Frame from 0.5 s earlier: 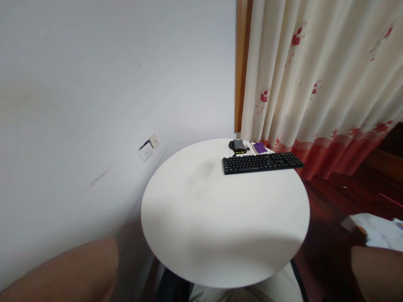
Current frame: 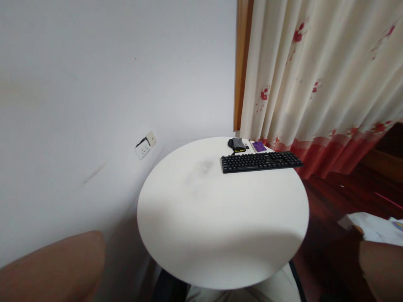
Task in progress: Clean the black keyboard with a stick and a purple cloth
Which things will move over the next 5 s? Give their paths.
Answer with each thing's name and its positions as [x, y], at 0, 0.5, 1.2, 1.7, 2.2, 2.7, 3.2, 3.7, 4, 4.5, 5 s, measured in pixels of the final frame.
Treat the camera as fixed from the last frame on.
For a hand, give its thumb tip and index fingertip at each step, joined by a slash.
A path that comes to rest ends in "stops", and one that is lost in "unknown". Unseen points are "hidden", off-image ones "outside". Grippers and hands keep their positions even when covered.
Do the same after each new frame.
black wired keyboard: [261, 161] [261, 161] [256, 160] [235, 173] [225, 174] [224, 174] [224, 174] [216, 180] [192, 179] stops
purple cloth: [259, 146] [259, 146] [259, 146] [259, 146] [251, 141] [195, 150] [191, 154] stops
grey and black pouch with yellow trim: [237, 144] [237, 144] [237, 144] [237, 144] [236, 144] [186, 153] [179, 156] stops

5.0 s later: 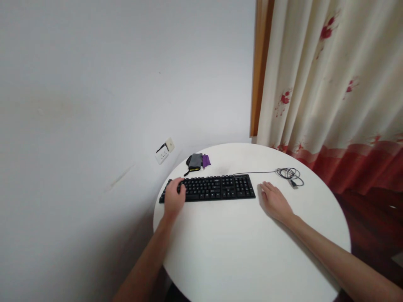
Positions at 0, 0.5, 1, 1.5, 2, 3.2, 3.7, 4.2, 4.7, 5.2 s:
black wired keyboard: [209, 188] [231, 184] [256, 181] [254, 182] [255, 174] [248, 182] [252, 181] [247, 181] stops
left hand: [184, 186]/[186, 181] [197, 182]/[195, 178] [223, 186]/[220, 174] [219, 192]/[217, 175] [210, 177]/[210, 170] [208, 174]/[209, 179] [208, 173]/[210, 177] [209, 173]/[209, 177] [208, 173]/[208, 174] [207, 172]/[208, 178]
right hand: [264, 193]/[259, 186] [268, 182]/[270, 177] [297, 176]/[297, 175] [300, 175]/[299, 175] [317, 171]/[311, 169] [275, 153]/[282, 140] [205, 185]/[212, 169] [244, 175]/[247, 163] [284, 167]/[289, 163] [290, 169]/[296, 178]

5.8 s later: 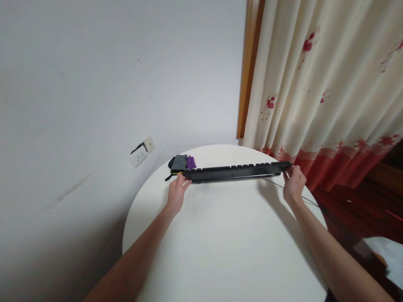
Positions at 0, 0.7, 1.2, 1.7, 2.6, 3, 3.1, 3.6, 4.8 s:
black wired keyboard: [236, 172] [237, 192] [239, 195] [236, 192] [242, 189] stops
purple cloth: [191, 163] [191, 163] [191, 163] [191, 163] [198, 161] [200, 165] stops
white cleaning stick with brush tip: hidden hidden hidden hidden [190, 161] hidden hidden hidden [232, 171]
left hand: [183, 173]/[190, 175] [189, 181]/[191, 179] [195, 183]/[194, 178] [195, 191]/[192, 195] [210, 169]/[206, 168] [193, 160]/[191, 161] [192, 161]/[190, 161] [192, 162]/[190, 161] [196, 170]/[200, 177]
right hand: [298, 167]/[288, 167] [297, 193]/[296, 192] [291, 181]/[288, 183] [265, 170]/[262, 171] [263, 172]/[261, 172] [261, 171]/[259, 171] [261, 171]/[259, 171] [262, 170]/[259, 170] [239, 177]/[235, 178]

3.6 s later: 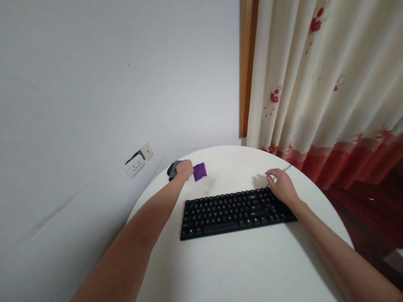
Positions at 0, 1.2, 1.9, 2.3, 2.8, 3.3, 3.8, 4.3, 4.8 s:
white cleaning stick with brush tip: hidden [235, 175] [226, 190] [214, 207] [220, 204] [228, 203] [213, 207] [232, 202] [239, 201]
left hand: [191, 169]/[189, 167] [193, 180]/[199, 187] [202, 196]/[204, 201] [201, 194]/[203, 201] [203, 196]/[203, 204] [201, 199]/[201, 208] stops
right hand: [268, 176]/[265, 176] [242, 185]/[237, 186] [235, 195]/[236, 199] [223, 202]/[224, 208] [229, 200]/[232, 206] [238, 198]/[242, 203] [225, 201]/[228, 205] [243, 198]/[249, 201] [250, 196]/[256, 199]

